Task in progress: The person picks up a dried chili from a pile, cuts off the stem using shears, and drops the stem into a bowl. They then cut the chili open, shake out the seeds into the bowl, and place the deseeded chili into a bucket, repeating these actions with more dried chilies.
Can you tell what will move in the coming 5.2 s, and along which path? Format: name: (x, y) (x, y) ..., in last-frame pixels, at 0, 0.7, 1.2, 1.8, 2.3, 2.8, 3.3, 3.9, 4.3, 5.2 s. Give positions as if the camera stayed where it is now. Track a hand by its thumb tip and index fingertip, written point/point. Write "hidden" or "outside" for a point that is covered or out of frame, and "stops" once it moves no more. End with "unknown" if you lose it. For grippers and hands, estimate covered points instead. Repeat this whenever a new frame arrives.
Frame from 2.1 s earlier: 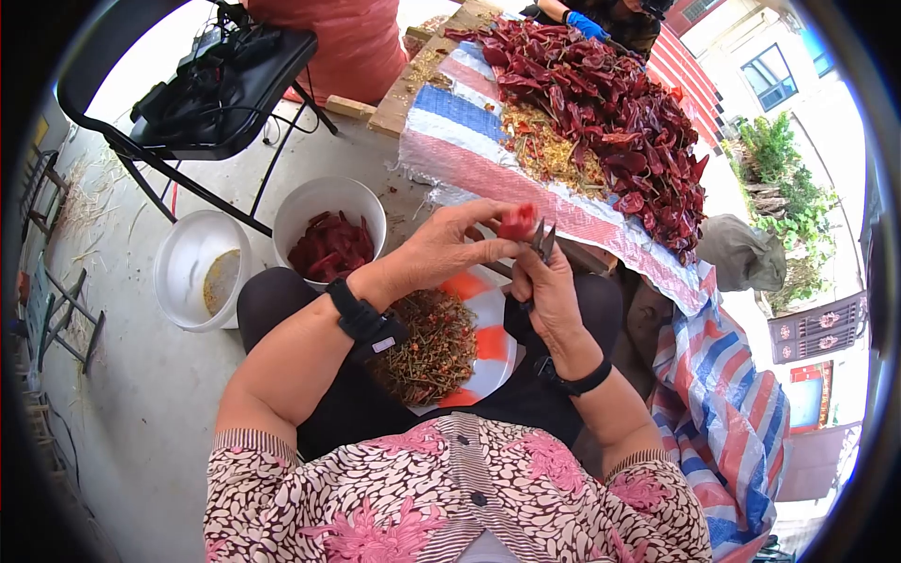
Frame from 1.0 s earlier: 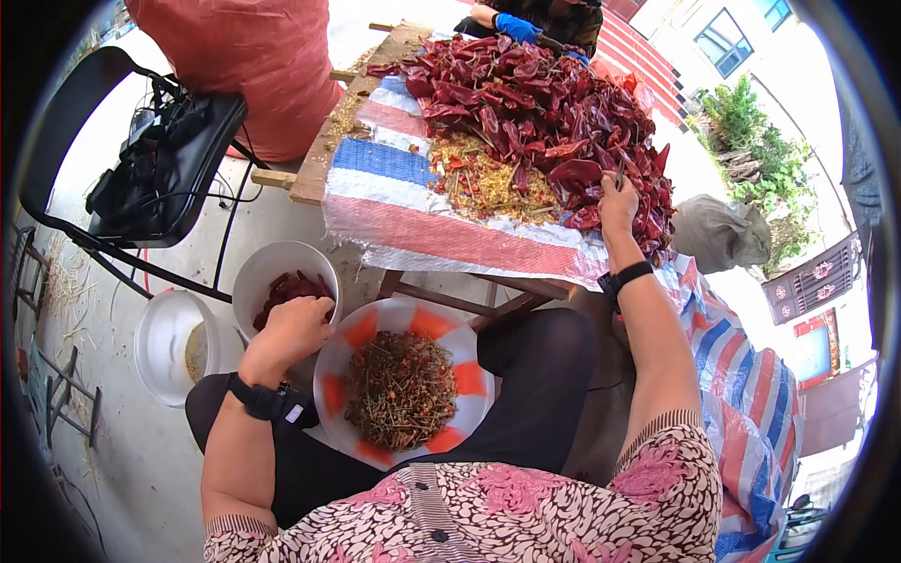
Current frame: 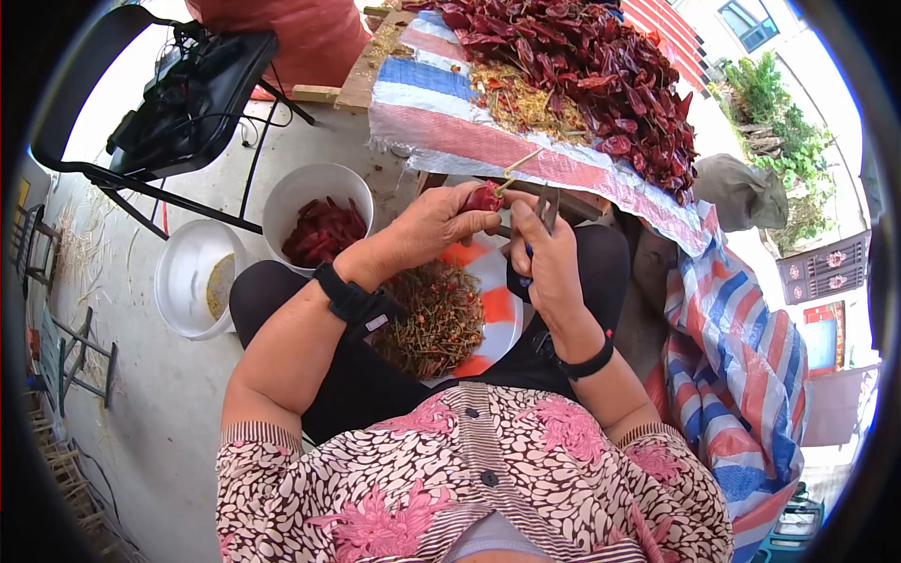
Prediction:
small blue-handled shears: (543, 220) (540, 203) (494, 243) (535, 220) (537, 235) (484, 268) (514, 264) (633, 162) (621, 169) (518, 242)
dried red chili: (481, 200) (483, 205) (471, 224) (493, 230) (484, 237) (461, 240) (402, 226) hidden hidden hidden
dried red chili: hidden hidden hidden hidden hidden hidden hidden (622, 150) (608, 140) (474, 247)
left hand: (498, 222)/(497, 210) (496, 216)/(491, 212) (488, 216)/(492, 225) (503, 246)/(507, 231) (491, 257)/(499, 244) (489, 233)/(490, 243) (404, 235)/(398, 228) (369, 234)/(364, 205) (390, 238)/(387, 218) (480, 219)/(507, 225)
right hand: (519, 206)/(506, 203) (505, 200)/(503, 198) (490, 225)/(490, 212) (525, 206)/(511, 210) (524, 220)/(515, 218) (494, 257)/(485, 245) (497, 267)/(511, 255) (621, 158)/(617, 151) (622, 141)/(618, 140) (501, 232)/(482, 227)

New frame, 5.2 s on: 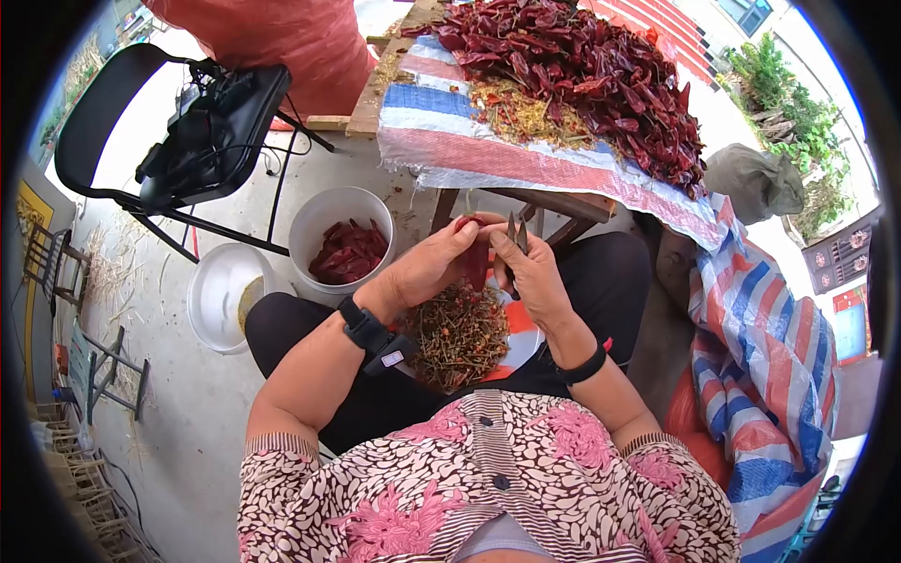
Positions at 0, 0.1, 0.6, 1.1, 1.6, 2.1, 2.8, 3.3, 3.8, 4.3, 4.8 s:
small blue-handled shears: (515, 243) (529, 238) (520, 233) (517, 238) (514, 266) (510, 245) (558, 113) (594, 94) (505, 203) (496, 210) (481, 195)
dried red chili: (474, 251) (457, 233) (464, 241) (472, 250) (472, 264) hidden hidden hidden hidden hidden hidden
dried red chili: hidden hidden hidden hidden hidden hidden hidden (578, 88) (464, 207) (450, 204) (448, 208)
left hand: (476, 223)/(505, 228) (474, 230)/(485, 225) (477, 250)/(480, 228) (475, 259)/(482, 260) (472, 276)/(477, 275) (362, 232)/(362, 203) (394, 259)/(395, 242) (408, 227)/(411, 211) (473, 221)/(475, 184) (453, 214)/(464, 197) (448, 209)/(456, 218)
right hand: (498, 235)/(482, 233) (503, 230)/(491, 224) (490, 227)/(490, 224) (492, 230)/(492, 233) (512, 222)/(505, 234) (492, 250)/(500, 239) (554, 117)/(560, 108) (577, 87)/(577, 91) (490, 191)/(483, 199) (463, 209)/(460, 193) (451, 197)/(458, 194)

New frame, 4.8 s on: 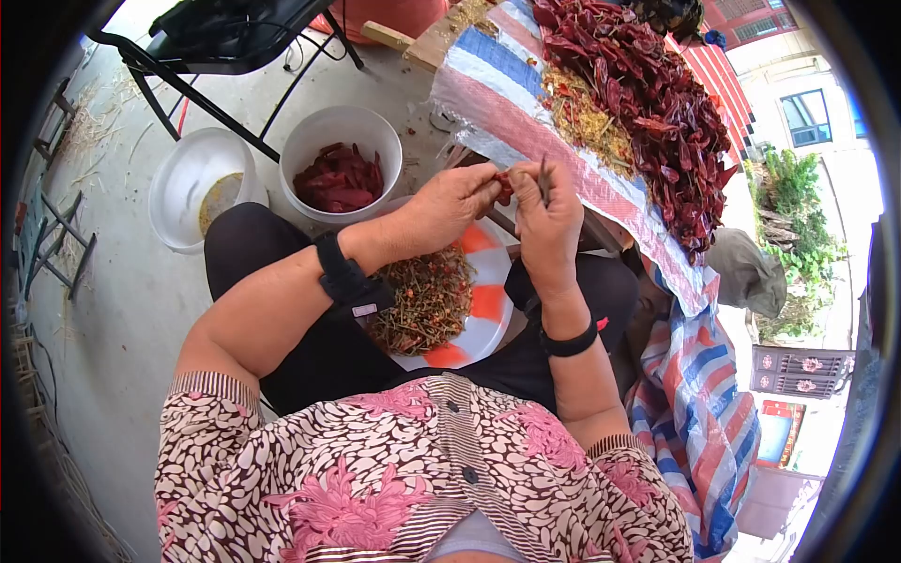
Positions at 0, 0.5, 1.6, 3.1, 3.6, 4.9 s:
small blue-handled shears: (543, 189) (539, 210) (666, 147) (535, 223) (550, 227) hidden
dried red chili: hidden hidden (656, 126) (497, 198) (508, 230) hidden
left hand: (502, 187)/(503, 199) (507, 205)/(507, 207) (404, 224)/(404, 204) (504, 210)/(507, 205) (516, 244)/(496, 252) (403, 222)/(410, 202)
right hand: (511, 176)/(518, 175) (546, 179)/(529, 185) (662, 132)/(661, 120) (504, 208)/(516, 185) (541, 208)/(522, 214) (629, 111)/(635, 124)

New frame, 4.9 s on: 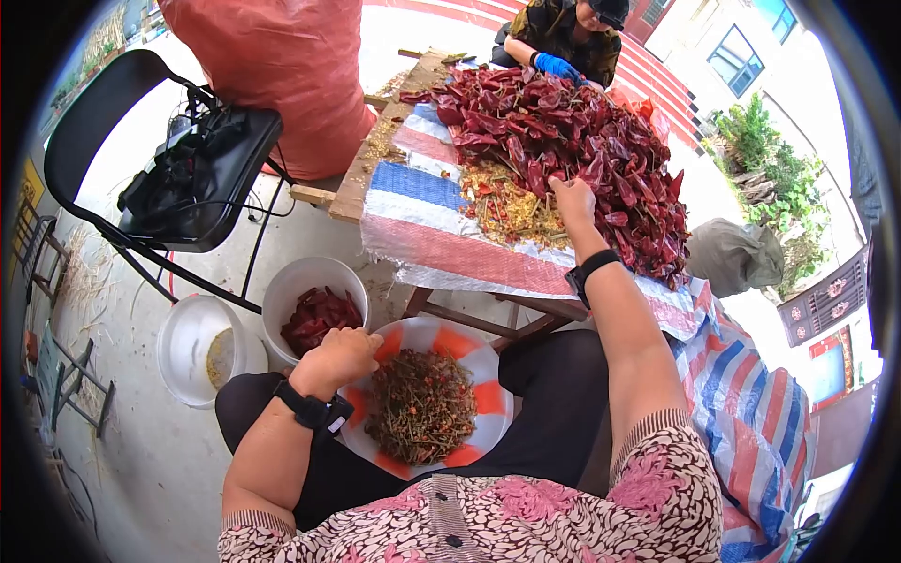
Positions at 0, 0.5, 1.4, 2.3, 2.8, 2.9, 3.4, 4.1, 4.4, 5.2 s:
small blue-handled shears: hidden (578, 199) (471, 314) (456, 346) (476, 345) (477, 346) (469, 389) (537, 275) (524, 298) (484, 363)
dried red chili: hidden (553, 173) (417, 345) (419, 353) (429, 363) (430, 367) (426, 389) hidden hidden hidden
left hand: (371, 366)/(374, 346) (396, 338)/(402, 300) (427, 337)/(447, 316) (436, 351)/(440, 345) (445, 360)/(444, 365) (445, 366)/(446, 371) (438, 396)/(440, 394) (351, 360)/(355, 332) (367, 365)/(371, 342) (446, 337)/(451, 313)
right hand: (552, 180)/(563, 189) (562, 192)/(563, 202) (446, 321)/(446, 322) (437, 340)/(441, 333) (455, 331)/(456, 337) (460, 334)/(457, 341) (470, 342)/(455, 355) (519, 279)/(518, 272) (531, 190)/(531, 181) (469, 361)/(456, 351)

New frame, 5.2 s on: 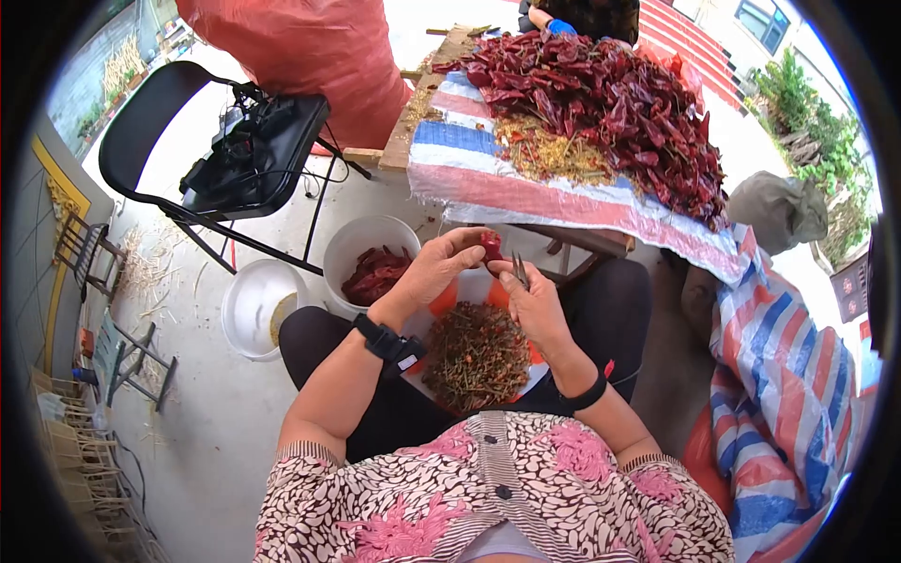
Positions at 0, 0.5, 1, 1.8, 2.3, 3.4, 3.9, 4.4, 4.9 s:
small blue-handled shears: (520, 274) (543, 325) (509, 340) (511, 333) (521, 332) hidden hidden hidden (546, 290)
dried red chili: (490, 248) (501, 299) (473, 339) (477, 345) (474, 336) hidden hidden hidden hidden
dried red chili: hidden hidden hidden hidden hidden hidden hidden (499, 257) (484, 269)
left hand: (482, 248)/(488, 233) (497, 298)/(503, 285) (471, 326)/(481, 326) (472, 323)/(477, 330) (467, 321)/(471, 332) (391, 255)/(375, 238) (448, 267)/(450, 263) (482, 265)/(501, 266) (480, 271)/(490, 264)
right hand: (504, 271)/(494, 265) (519, 315)/(516, 303) (490, 339)/(491, 326) (495, 323)/(494, 324) (509, 313)/(504, 320) (643, 173)/(640, 158) (642, 160)/(643, 150) (506, 309)/(489, 293) (526, 286)/(523, 274)

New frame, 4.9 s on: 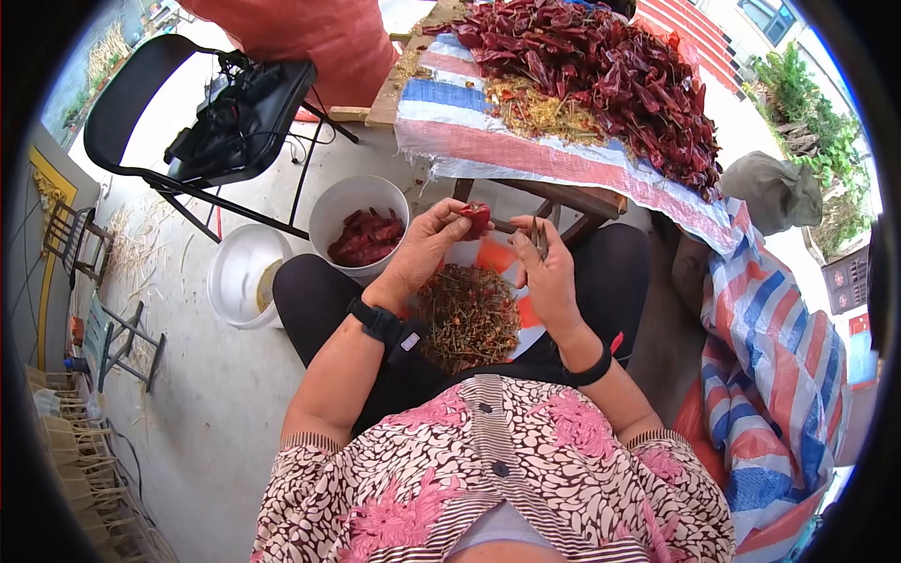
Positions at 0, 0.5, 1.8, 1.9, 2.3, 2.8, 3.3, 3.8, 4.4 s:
small blue-handled shears: (538, 241) (517, 243) (504, 238) (502, 240) (499, 242) (502, 245) (500, 261) (498, 278) (495, 263)
dried red chili: (473, 220) (475, 232) (470, 228) (469, 230) (473, 234) (473, 241) (473, 245) (471, 253) (462, 257)
left hand: (468, 221)/(479, 214) (479, 232)/(484, 226) (470, 234)/(476, 222) (469, 232)/(475, 220) (472, 236)/(476, 229) (486, 243)/(489, 242) (476, 249)/(477, 244) (464, 247)/(475, 262) (464, 253)/(474, 259)
right hand: (517, 236)/(514, 225) (497, 236)/(498, 226) (495, 243)/(503, 232) (493, 244)/(502, 234) (490, 246)/(499, 236) (493, 246)/(501, 240) (487, 252)/(489, 256) (495, 253)/(485, 269) (478, 264)/(485, 259)

